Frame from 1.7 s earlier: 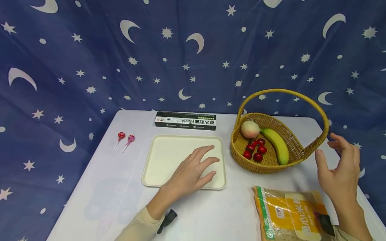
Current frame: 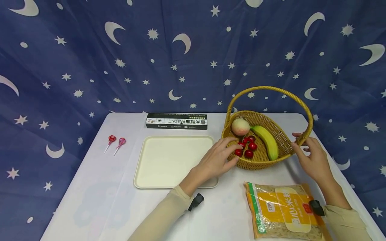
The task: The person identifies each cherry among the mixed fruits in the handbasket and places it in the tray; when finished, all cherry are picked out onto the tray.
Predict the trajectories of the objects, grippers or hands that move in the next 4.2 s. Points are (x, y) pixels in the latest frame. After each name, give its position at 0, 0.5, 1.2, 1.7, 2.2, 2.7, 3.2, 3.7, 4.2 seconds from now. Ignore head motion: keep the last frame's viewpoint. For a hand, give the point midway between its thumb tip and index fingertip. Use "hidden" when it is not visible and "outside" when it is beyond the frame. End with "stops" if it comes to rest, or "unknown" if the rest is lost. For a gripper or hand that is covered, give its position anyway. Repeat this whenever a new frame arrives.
red cherry: (239, 153) (239, 153) hidden hidden hidden hidden (247, 145) (252, 140) (253, 139)
left hand: (240, 153) (245, 148) (248, 147) (243, 152) (241, 154) (243, 153) (250, 147) (256, 140) (258, 141)

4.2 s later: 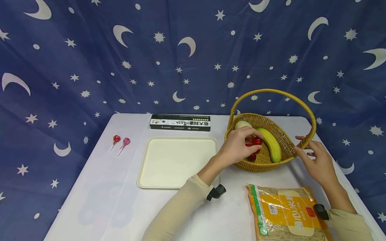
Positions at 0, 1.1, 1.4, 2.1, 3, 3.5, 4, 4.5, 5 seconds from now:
red cherry: (256, 141) (227, 141) (219, 143) (180, 143) (162, 149) (161, 152) (158, 151) (160, 151) (166, 151)
left hand: (261, 143) (230, 142) (222, 144) (183, 143) (165, 149) (164, 151) (163, 151) (164, 150) (166, 149)

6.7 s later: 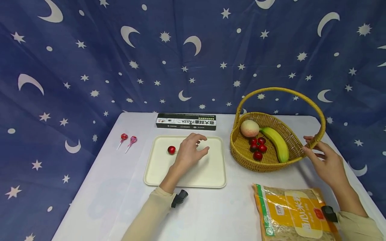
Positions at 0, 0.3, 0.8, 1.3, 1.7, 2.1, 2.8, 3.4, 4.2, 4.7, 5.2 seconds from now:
red cherry: (258, 156) (258, 156) (258, 156) (258, 156) (258, 156) hidden hidden hidden (261, 140) (256, 137) (246, 133)
left hand: (207, 144) (216, 142) (234, 141) (250, 144) (259, 146) (264, 148) (263, 156) (262, 157) (265, 141) (259, 137) (251, 134)

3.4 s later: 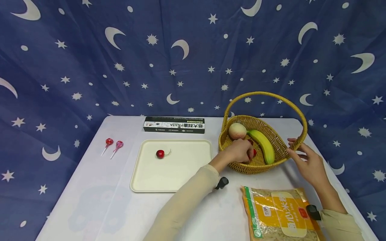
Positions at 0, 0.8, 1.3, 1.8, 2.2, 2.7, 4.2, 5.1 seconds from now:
red cherry: hidden (248, 143) (243, 140) (233, 136) (224, 135) (209, 135) (180, 141) (177, 150)
left hand: (249, 159) (252, 144) (246, 140) (238, 137) (227, 136) (213, 136) (184, 141) (182, 152)

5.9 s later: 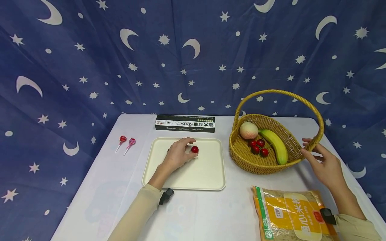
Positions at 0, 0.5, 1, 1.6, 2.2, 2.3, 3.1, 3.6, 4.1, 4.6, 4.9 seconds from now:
left hand: (196, 148) (196, 145) (203, 143) (211, 145) (224, 144) (226, 144) (241, 141) (248, 143) (258, 145) (263, 146) (264, 146)

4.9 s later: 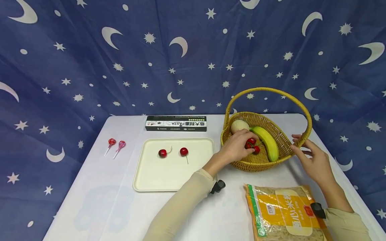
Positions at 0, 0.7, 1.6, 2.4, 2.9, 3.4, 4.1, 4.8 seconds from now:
red cherry: hidden hidden hidden (254, 141) (248, 138) (241, 138) (220, 136) (204, 141)
left hand: (255, 144) (253, 152) (249, 156) (256, 142) (252, 140) (243, 138) (222, 138) (206, 142)

